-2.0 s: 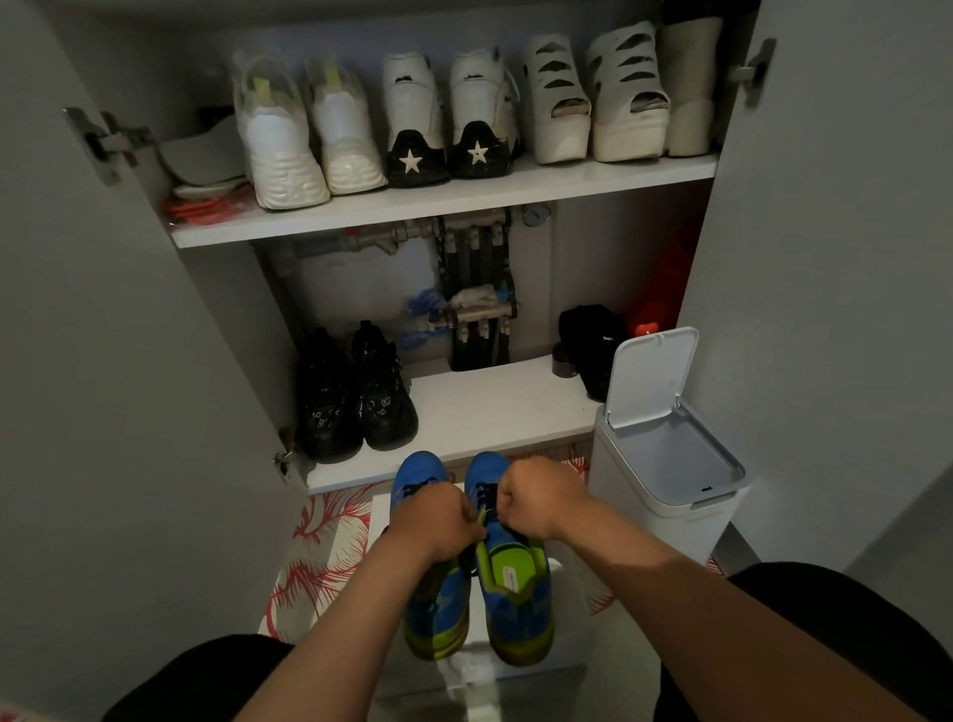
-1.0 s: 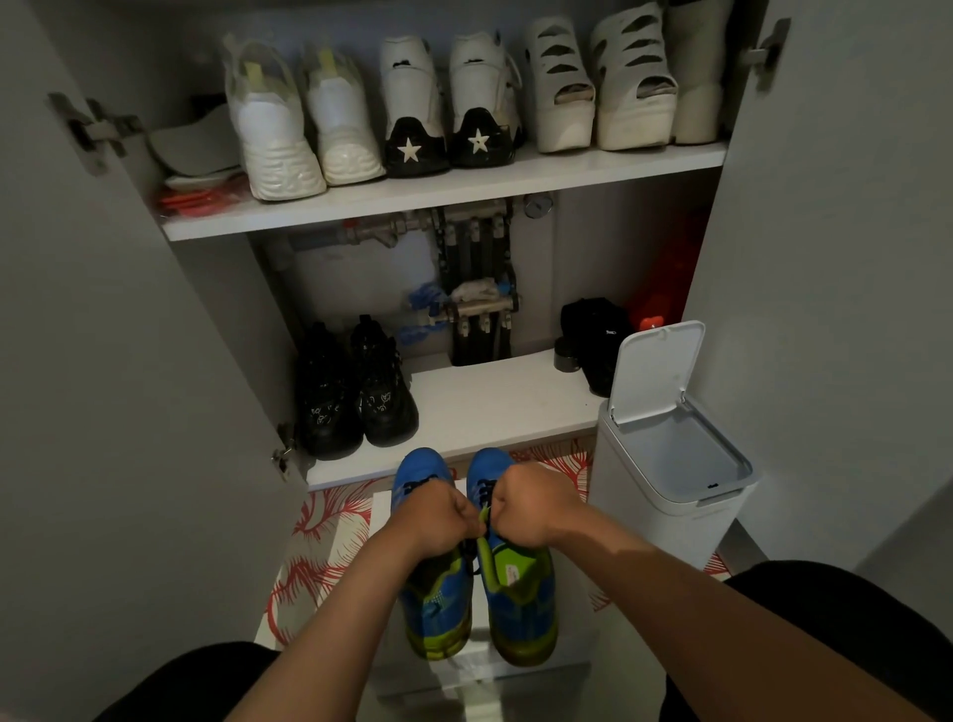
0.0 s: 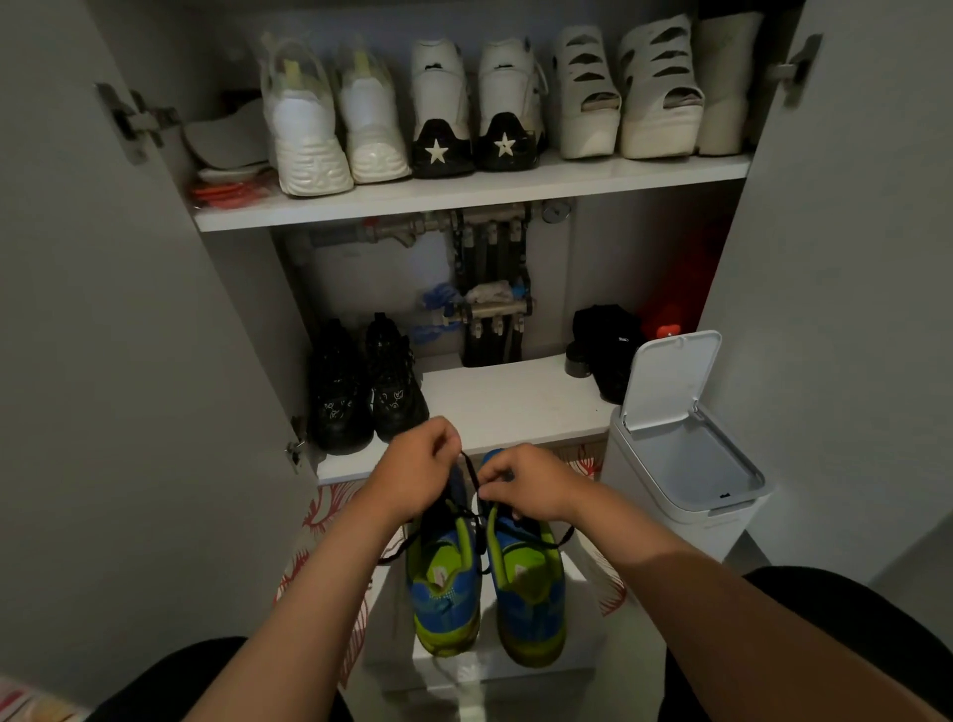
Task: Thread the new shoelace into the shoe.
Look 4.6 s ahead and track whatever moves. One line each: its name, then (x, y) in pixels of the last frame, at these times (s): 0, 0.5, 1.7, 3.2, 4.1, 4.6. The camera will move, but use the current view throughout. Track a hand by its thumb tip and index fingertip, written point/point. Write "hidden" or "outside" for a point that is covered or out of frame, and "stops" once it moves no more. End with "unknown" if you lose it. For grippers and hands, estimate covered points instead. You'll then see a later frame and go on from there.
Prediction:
black shoelace: (476, 491) (477, 474) (451, 510) (497, 494) (526, 498) (530, 501)
left hand: (452, 445)/(454, 456) (482, 479)/(483, 494) (393, 460)/(400, 471) (437, 414)/(461, 405) (506, 503)/(498, 521) (517, 507)/(505, 525)
right hand: (478, 490)/(475, 492) (460, 430)/(464, 441) (463, 514)/(476, 512) (512, 468)/(512, 479) (547, 515)/(554, 523) (540, 507)/(552, 522)

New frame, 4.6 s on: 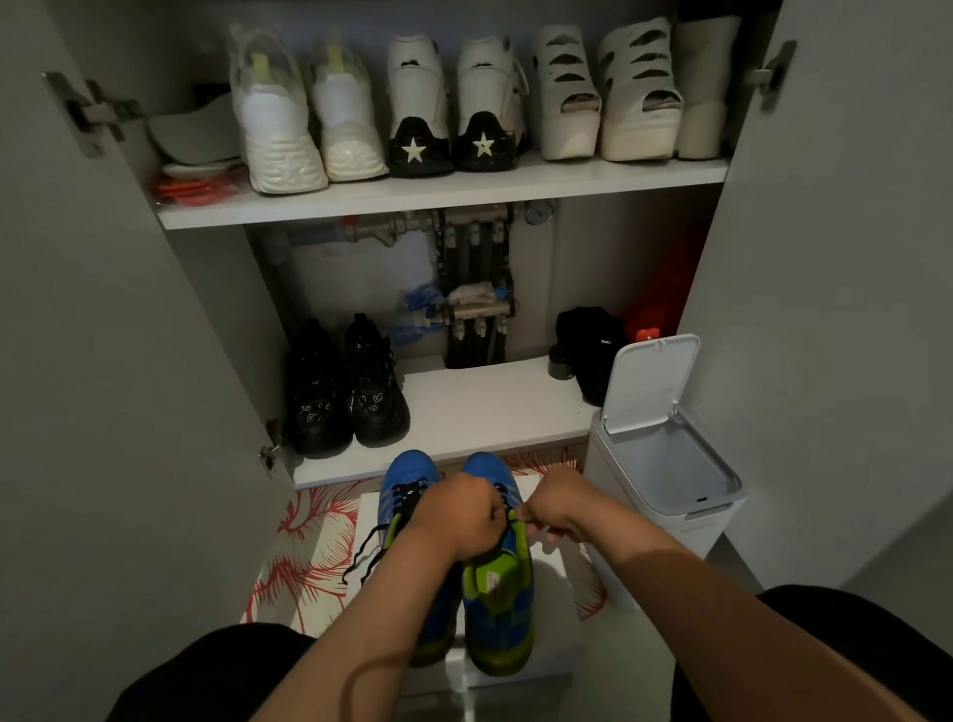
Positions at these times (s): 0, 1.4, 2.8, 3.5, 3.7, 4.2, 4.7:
black shoelace: (508, 506) (507, 501) (501, 492) (484, 496) (482, 497) (488, 505) (488, 495)
left hand: (494, 512)/(482, 531) (488, 515)/(488, 500) (463, 517)/(461, 517) (418, 436)/(428, 440) (404, 406)/(428, 397) (427, 490)/(414, 499) (456, 489)/(454, 498)
right hand: (518, 512)/(530, 527) (554, 483)/(546, 497) (530, 434)/(511, 448) (503, 412)/(485, 424) (501, 386)/(479, 396) (551, 481)/(554, 492) (522, 484)/(526, 488)

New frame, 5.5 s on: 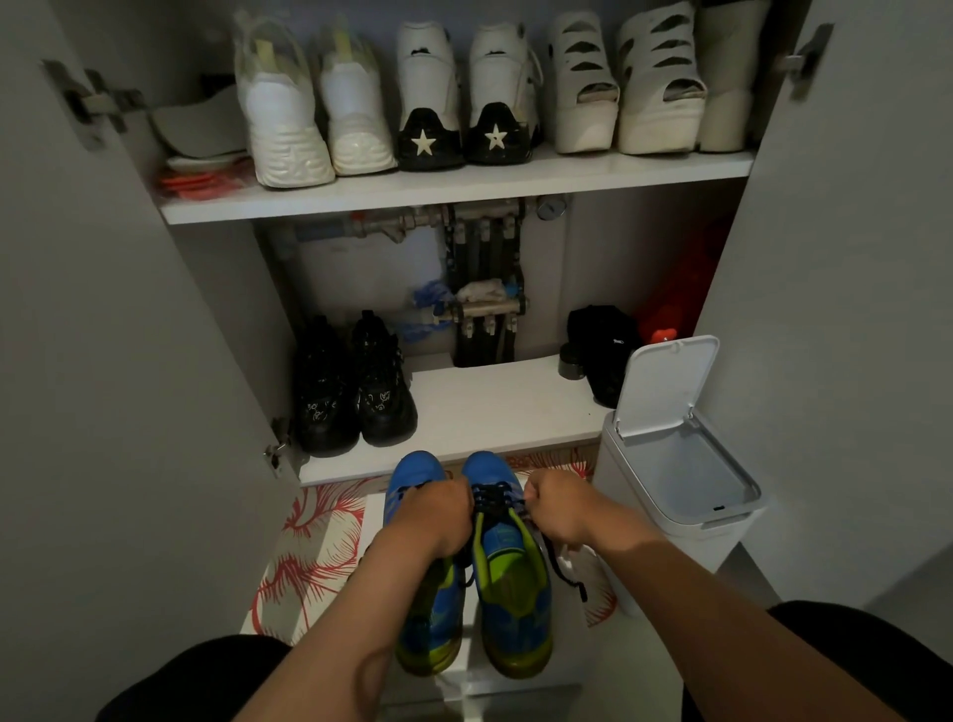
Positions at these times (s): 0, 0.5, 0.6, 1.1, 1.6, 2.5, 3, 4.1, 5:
left hand: (462, 505)/(462, 506) (462, 503)/(468, 507) (458, 503)/(470, 511) (473, 494)/(471, 505) (456, 494)/(461, 502) (457, 487)/(462, 491) (464, 492)/(469, 489) (461, 486)/(470, 481) (462, 489)/(466, 496)
right hand: (537, 498)/(535, 507) (512, 500)/(515, 508) (512, 498)/(510, 505) (516, 499)/(518, 515) (528, 489)/(520, 494) (519, 484)/(515, 495) (515, 487)/(518, 503) (514, 487)/(506, 483) (519, 489)/(516, 500)

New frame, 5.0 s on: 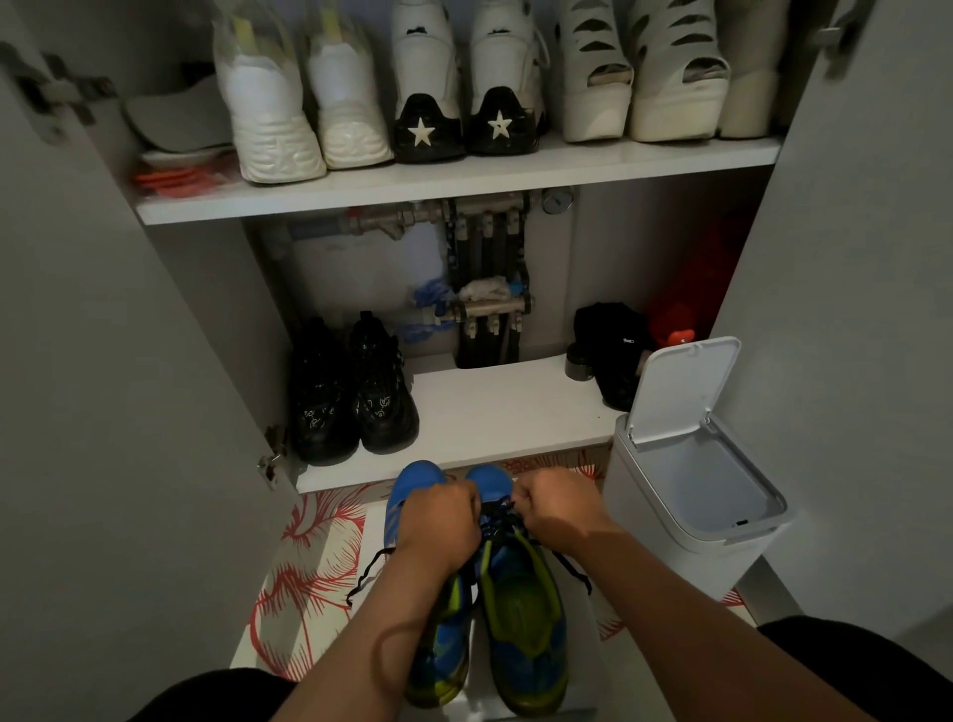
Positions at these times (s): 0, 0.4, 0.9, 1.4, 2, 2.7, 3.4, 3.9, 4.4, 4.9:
left hand: (467, 504)/(472, 510) (472, 506)/(475, 517) (462, 510)/(464, 504) (481, 513)/(482, 528) (478, 497)/(472, 508) (464, 504)/(465, 513) (488, 541)/(486, 516) (500, 550)/(491, 522) (478, 520)/(480, 526) (483, 518)/(482, 521)
right hand: (528, 502)/(524, 514) (526, 510)/(515, 514) (535, 503)/(535, 510) (538, 515)/(532, 526) (535, 504)/(548, 516) (540, 505)/(546, 519) (517, 556)/(517, 528) (515, 522)/(517, 501) (522, 544)/(532, 511) (521, 513)/(538, 510)

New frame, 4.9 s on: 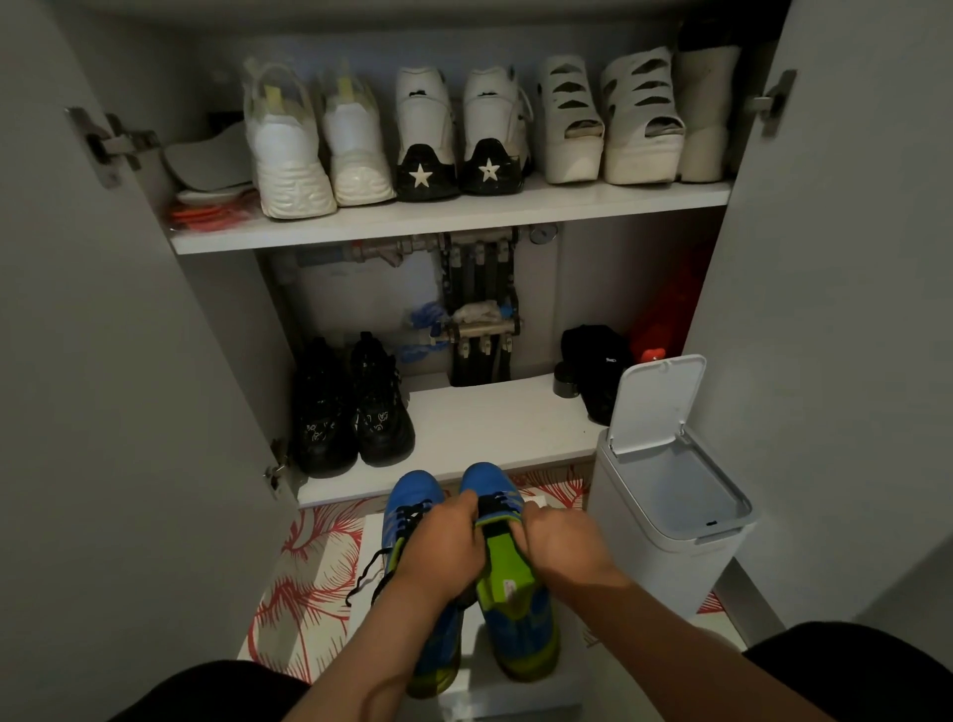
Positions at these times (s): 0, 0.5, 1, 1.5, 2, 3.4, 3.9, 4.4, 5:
left hand: (474, 519)/(473, 521) (484, 522)/(479, 518) (485, 519)/(483, 521) (491, 521)/(479, 517) (445, 541)/(441, 560) (506, 510)/(496, 469) (485, 494)/(501, 477) (460, 459)/(488, 464) (438, 513)/(441, 495)
right hand: (508, 515)/(525, 514) (521, 535)/(519, 506) (504, 538)/(513, 504) (513, 533)/(526, 528) (549, 542)/(552, 552) (505, 482)/(503, 483) (498, 504)/(496, 502) (512, 502)/(509, 491) (565, 527)/(548, 517)

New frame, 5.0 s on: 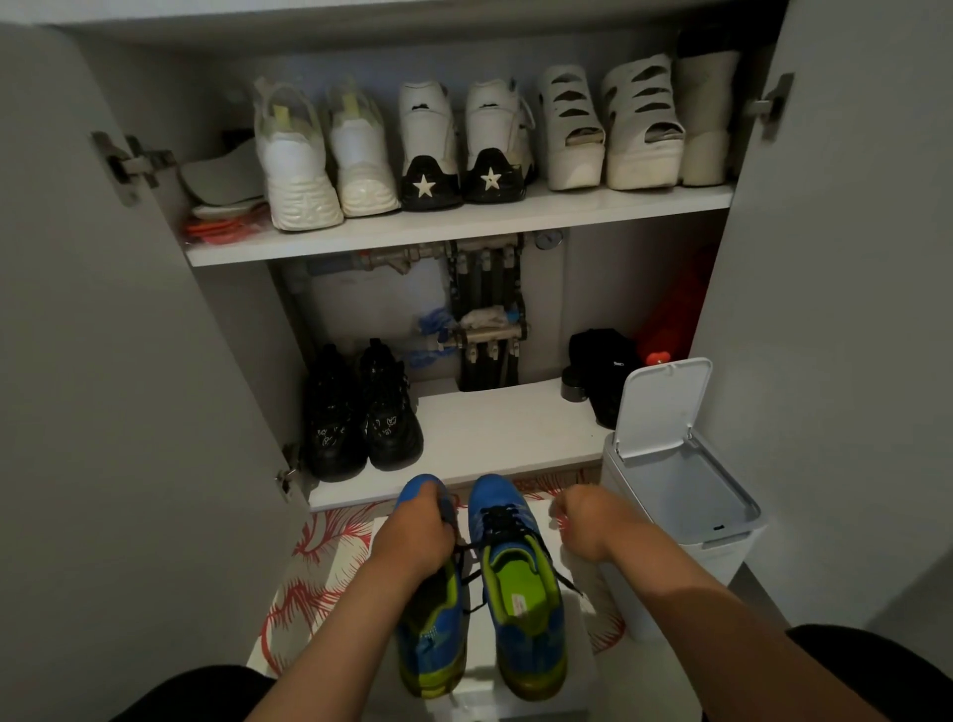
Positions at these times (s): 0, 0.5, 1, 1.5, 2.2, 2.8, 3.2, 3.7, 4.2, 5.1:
black shoelace: (503, 524) (503, 523) (500, 525) (499, 521) (517, 515) (508, 517) (524, 514) (519, 512) (506, 525) (508, 523)
left hand: (443, 517)/(446, 499) (463, 527)/(454, 536) (477, 534)/(475, 513) (470, 501)/(453, 521) (517, 509)/(515, 522) (500, 511)/(494, 529) (539, 519)/(524, 527) (521, 505)/(511, 534) (504, 517)/(500, 531) (483, 499)/(490, 521)
right hand: (570, 532)/(552, 521) (541, 515)/(527, 523) (538, 517)/(514, 520) (519, 512)/(505, 510) (507, 494)/(508, 492) (531, 524)/(554, 536) (525, 488)/(507, 492) (527, 534)/(528, 528) (516, 531)/(509, 520) (536, 527)/(536, 536)

